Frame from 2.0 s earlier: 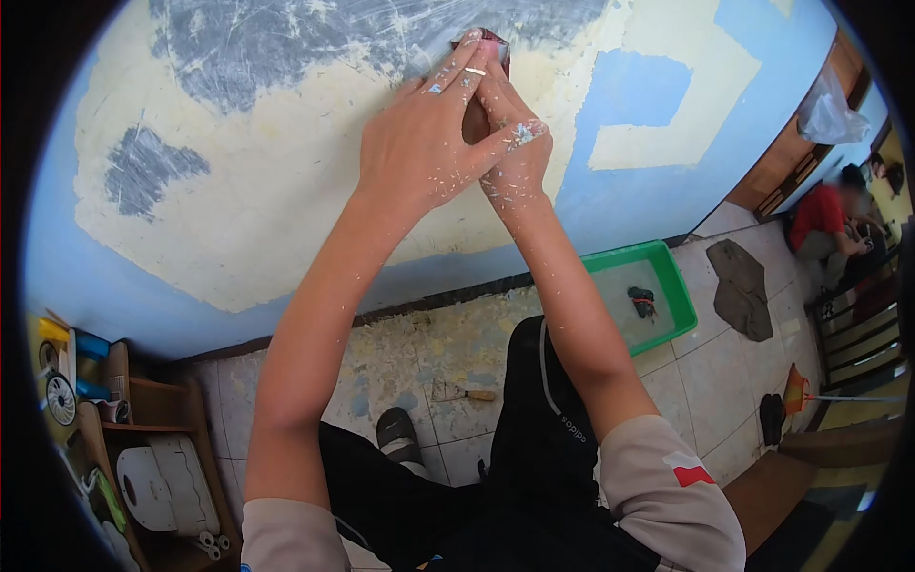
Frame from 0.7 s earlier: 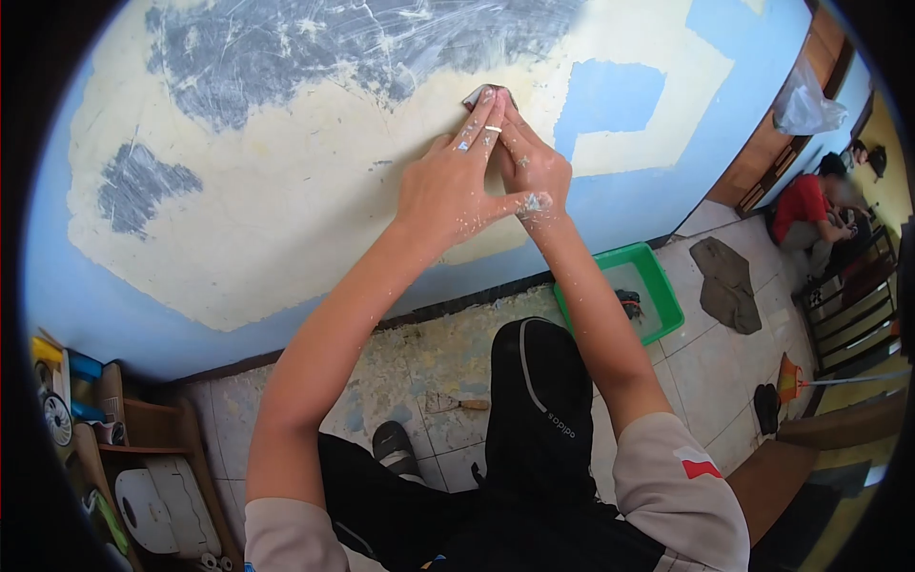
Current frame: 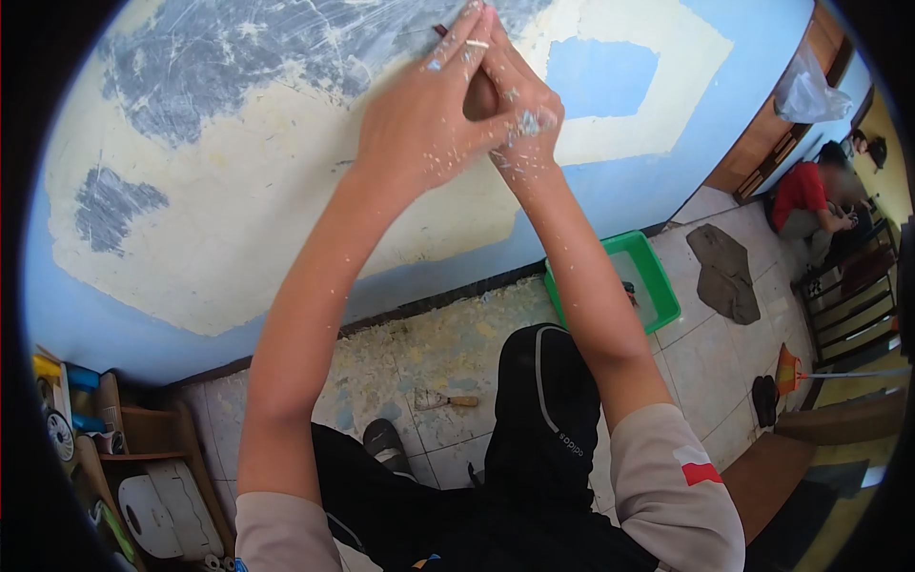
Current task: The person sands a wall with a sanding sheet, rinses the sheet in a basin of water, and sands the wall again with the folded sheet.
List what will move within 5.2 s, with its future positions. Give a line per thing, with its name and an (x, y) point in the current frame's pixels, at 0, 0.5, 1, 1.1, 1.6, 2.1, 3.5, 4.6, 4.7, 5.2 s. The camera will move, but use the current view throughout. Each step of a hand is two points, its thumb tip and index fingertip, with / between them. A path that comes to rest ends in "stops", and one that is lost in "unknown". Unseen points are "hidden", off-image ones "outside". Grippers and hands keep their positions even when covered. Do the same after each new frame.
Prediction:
dark red and grey sanding sheet: (457, 24) (461, 30) (436, 201) (429, 229) (378, 279) (401, 289) (392, 291) (401, 278) (403, 276) (471, 288)
left hand: (533, 131)/(491, 19) (536, 119)/(491, 10) (401, 225)/(393, 175) (388, 238)/(389, 199) (367, 279)/(363, 268) (390, 288)/(388, 280) (381, 290)/(377, 280) (388, 275)/(382, 266) (390, 273)/(386, 265) (452, 302)/(459, 288)
right hand: (478, 66)/(467, 31) (488, 58)/(476, 25) (451, 209)/(437, 203) (445, 217)/(426, 223) (488, 321)/(489, 324) (554, 362)/(539, 352) (551, 329)/(540, 288) (533, 350)/(525, 325) (545, 353)/(540, 322) (504, 291)/(497, 264)

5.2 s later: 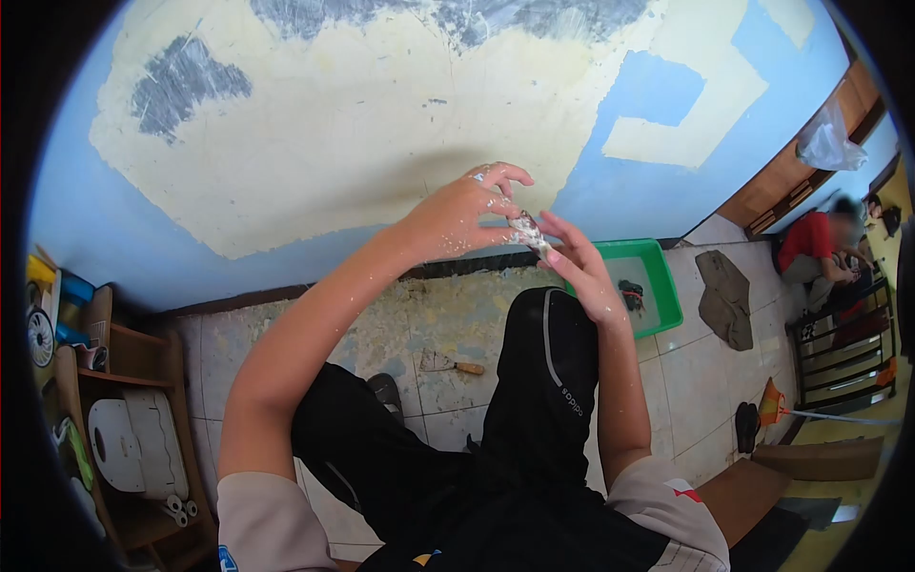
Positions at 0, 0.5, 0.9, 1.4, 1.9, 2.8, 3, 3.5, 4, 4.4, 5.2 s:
dark red and grey sanding sheet: (529, 233) (571, 220) (593, 238) (608, 255) (642, 268) (642, 240) (640, 183) (565, 13) (557, 19) (571, 4) (551, 41)
left hand: (514, 240)/(521, 230) (534, 243)/(530, 202) (556, 305)/(552, 285) (548, 315)/(560, 290) (525, 334)/(530, 302) (534, 276)/(570, 313) (508, 186)/(533, 198) (549, 61)/(589, 21) (532, 85)/(564, 27) (531, 78)/(571, 15) (515, 97)/(561, 37)
right hand: (557, 242)/(551, 220) (587, 230)/(572, 232) (607, 249)/(591, 246) (622, 266)/(604, 261) (650, 281)/(636, 274) (652, 256)/(645, 251) (644, 196)/(645, 189) (574, 56)/(579, 32) (562, 64)/(558, 32) (573, 59)/(567, 20) (552, 85)/(546, 50)

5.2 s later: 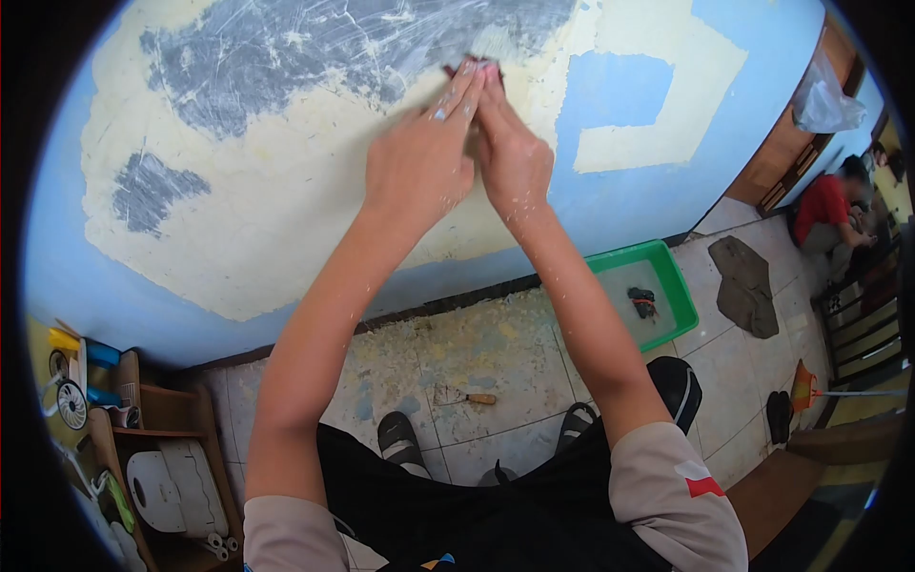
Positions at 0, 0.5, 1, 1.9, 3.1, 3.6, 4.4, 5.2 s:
dark red and grey sanding sheet: (475, 71) (469, 78) (474, 85) (501, 61) (476, 73) (486, 105) (484, 73) (474, 52)
left hand: (449, 145)/(481, 66) (443, 158)/(474, 77) (451, 166)/(477, 88) (467, 145)/(490, 67) (449, 162)/(462, 86) (452, 162)/(469, 130) (468, 115)/(466, 93) (438, 128)/(481, 75)
right hand: (492, 118)/(473, 83) (490, 126)/(471, 90) (496, 128)/(484, 95) (528, 105)/(502, 66) (485, 114)/(489, 89) (514, 116)/(508, 99) (472, 90)/(485, 49) (480, 95)/(475, 66)

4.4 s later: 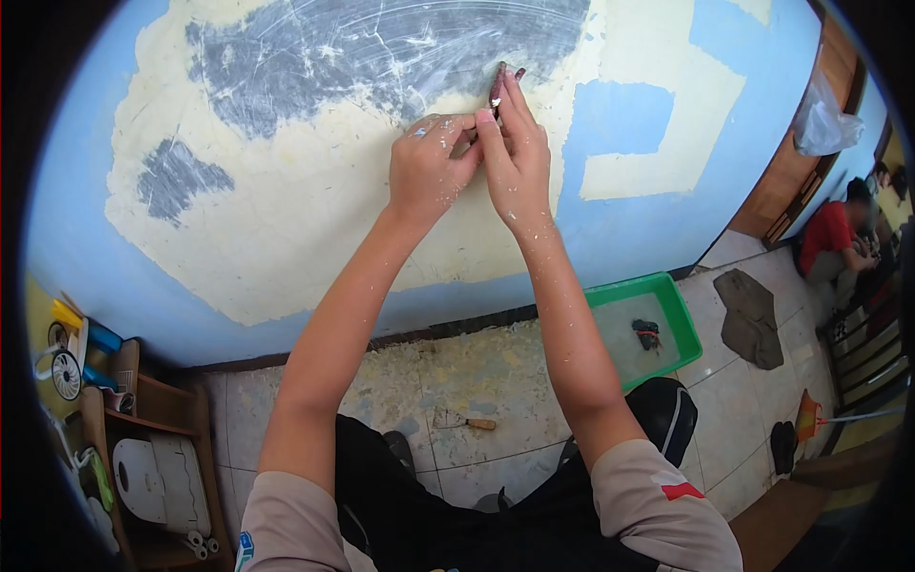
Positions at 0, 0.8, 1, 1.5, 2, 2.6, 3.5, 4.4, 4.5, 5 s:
dark red and grey sanding sheet: (496, 97) (488, 78) (489, 86) (499, 78) (497, 78) (484, 89) (481, 99) (412, 104) (414, 104) (444, 94)
left hand: (480, 136)/(480, 115) (453, 147)/(493, 98) (462, 147)/(489, 100) (488, 111)/(496, 86) (484, 104)/(484, 91) (470, 114)/(469, 107) (478, 119)/(492, 103) (401, 132)/(418, 114) (407, 133)/(422, 115) (429, 122)/(446, 106)
right hand: (485, 112)/(498, 76) (492, 118)/(489, 91) (495, 130)/(491, 99) (510, 121)/(495, 89) (510, 125)/(496, 95) (501, 128)/(485, 104) (507, 128)/(491, 105) (437, 135)/(418, 115) (442, 137)/(425, 116) (457, 126)/(439, 100)

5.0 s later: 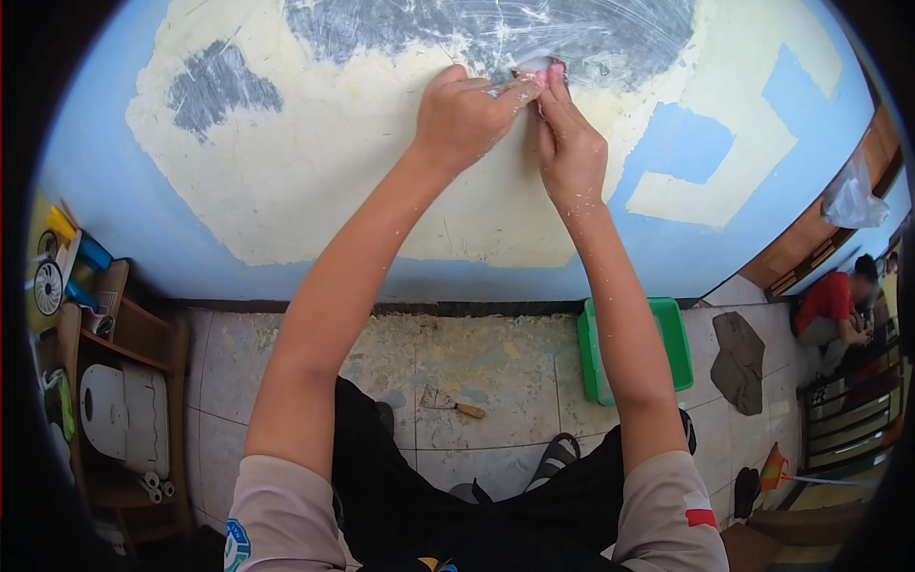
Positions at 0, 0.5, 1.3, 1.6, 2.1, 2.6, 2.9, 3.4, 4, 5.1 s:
dark red and grey sanding sheet: (540, 73) (568, 92) (504, 103) (536, 91) (466, 82) (538, 79) (588, 85) (537, 95) (562, 92) (504, 100)
left hand: (516, 95)/(540, 85) (553, 112)/(576, 107) (493, 122)/(514, 116) (521, 109)/(543, 98) (449, 109)/(464, 97) (523, 99)/(534, 84) (515, 127)/(542, 105) (491, 79)/(514, 70) (512, 113)/(541, 91) (478, 73)/(479, 43)
right hand: (542, 107)/(534, 77) (580, 124)/(571, 99) (518, 139)/(509, 114) (547, 121)/(540, 92) (472, 124)/(463, 90) (536, 113)/(537, 77) (582, 114)/(593, 82) (559, 122)/(559, 90) (578, 121)/(589, 90) (532, 131)/(518, 101)

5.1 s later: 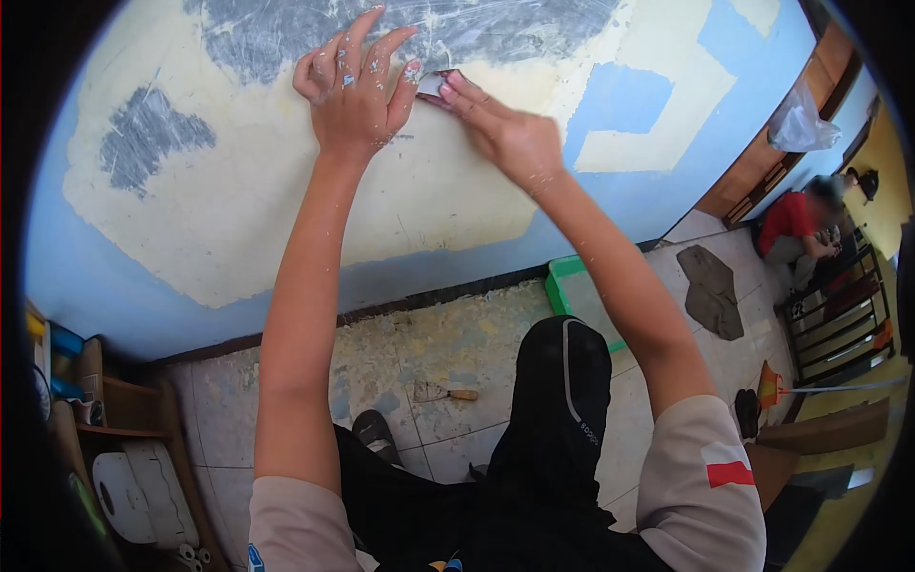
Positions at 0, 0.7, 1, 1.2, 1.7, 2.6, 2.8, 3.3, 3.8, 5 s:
dark red and grey sanding sheet: (439, 87) (448, 69) (464, 55) (462, 55) (413, 85) (499, 53) (497, 52) (459, 79) (470, 90) (487, 14)
left hand: (409, 66)/(406, 35) (416, 65)/(410, 33) (420, 72)/(409, 34) (434, 77)/(411, 32) (440, 83)/(414, 34) (446, 87)/(409, 36) (446, 86)/(410, 37) (445, 88)/(410, 36) (449, 88)/(404, 31) (445, 81)/(396, 22)
right hand: (472, 113)/(453, 86) (460, 111)/(442, 85) (464, 94)/(463, 62) (464, 90)/(462, 61) (450, 114)/(444, 86) (498, 89)/(497, 57) (524, 79)/(512, 49) (502, 97)/(477, 64) (503, 117)/(485, 94) (514, 56)/(503, 27)

